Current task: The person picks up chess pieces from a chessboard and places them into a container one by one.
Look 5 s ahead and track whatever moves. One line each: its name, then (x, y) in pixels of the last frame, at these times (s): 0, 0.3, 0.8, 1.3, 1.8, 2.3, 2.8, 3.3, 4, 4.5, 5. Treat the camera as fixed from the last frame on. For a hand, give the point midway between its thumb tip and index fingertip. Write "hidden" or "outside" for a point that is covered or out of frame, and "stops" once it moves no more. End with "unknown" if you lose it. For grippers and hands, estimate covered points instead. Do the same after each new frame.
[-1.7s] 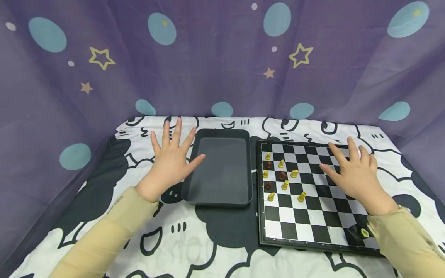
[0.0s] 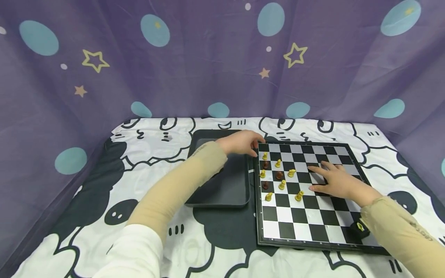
yellow chess pawn: (265, 156) (265, 156) (265, 156) (265, 155) (266, 156) (266, 152) (262, 149) (246, 149) (233, 152) (234, 155) (233, 156)
left hand: (256, 149) (261, 151) (263, 155) (262, 157) (261, 158) (262, 154) (257, 151) (243, 151) (228, 154) (229, 156) (229, 158)

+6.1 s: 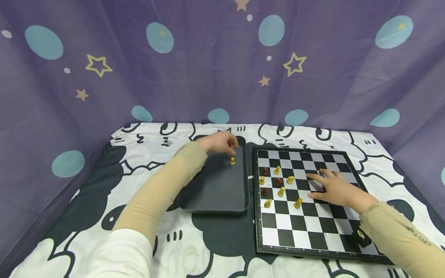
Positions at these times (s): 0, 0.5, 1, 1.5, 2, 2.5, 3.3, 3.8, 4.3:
left hand: (231, 151) (237, 153) (252, 159) (263, 165) (264, 169) (264, 171) (263, 172) (263, 171) (263, 168)

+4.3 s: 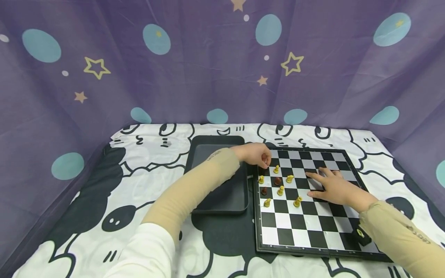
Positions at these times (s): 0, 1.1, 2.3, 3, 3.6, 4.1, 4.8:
dark brown chess pawn: (266, 166) (254, 162) (236, 170) stops
left hand: (262, 167) (249, 162) (232, 171) (232, 174) (232, 172) (232, 167) (242, 167)

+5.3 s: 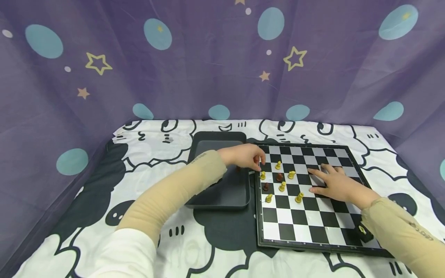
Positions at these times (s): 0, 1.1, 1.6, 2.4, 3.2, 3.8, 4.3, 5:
yellow chess pawn: (263, 176) (263, 176) (263, 176) (263, 176) (264, 171) (255, 164) (245, 160) (231, 158)
left hand: (257, 168) (261, 175) (260, 177) (260, 177) (260, 171) (252, 164) (242, 160) (226, 158)

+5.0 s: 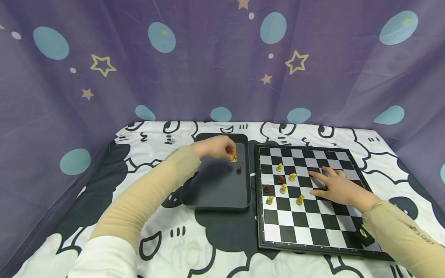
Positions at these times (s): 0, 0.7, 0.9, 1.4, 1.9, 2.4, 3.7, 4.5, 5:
left hand: (228, 160) (222, 159) (223, 159) (223, 160) (223, 159) (222, 156) (242, 164) (262, 181) (266, 185)

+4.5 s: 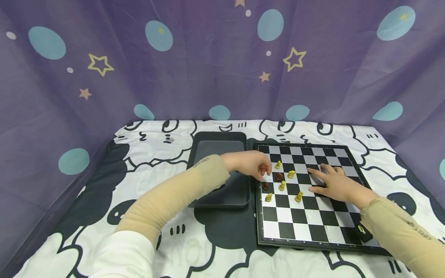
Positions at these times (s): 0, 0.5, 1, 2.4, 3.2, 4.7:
dark brown chess pawn: (266, 186) (266, 186) (266, 186) (267, 184) (259, 173) (228, 167)
left hand: (261, 178) (264, 183) (263, 186) (262, 183) (254, 174) (223, 168)

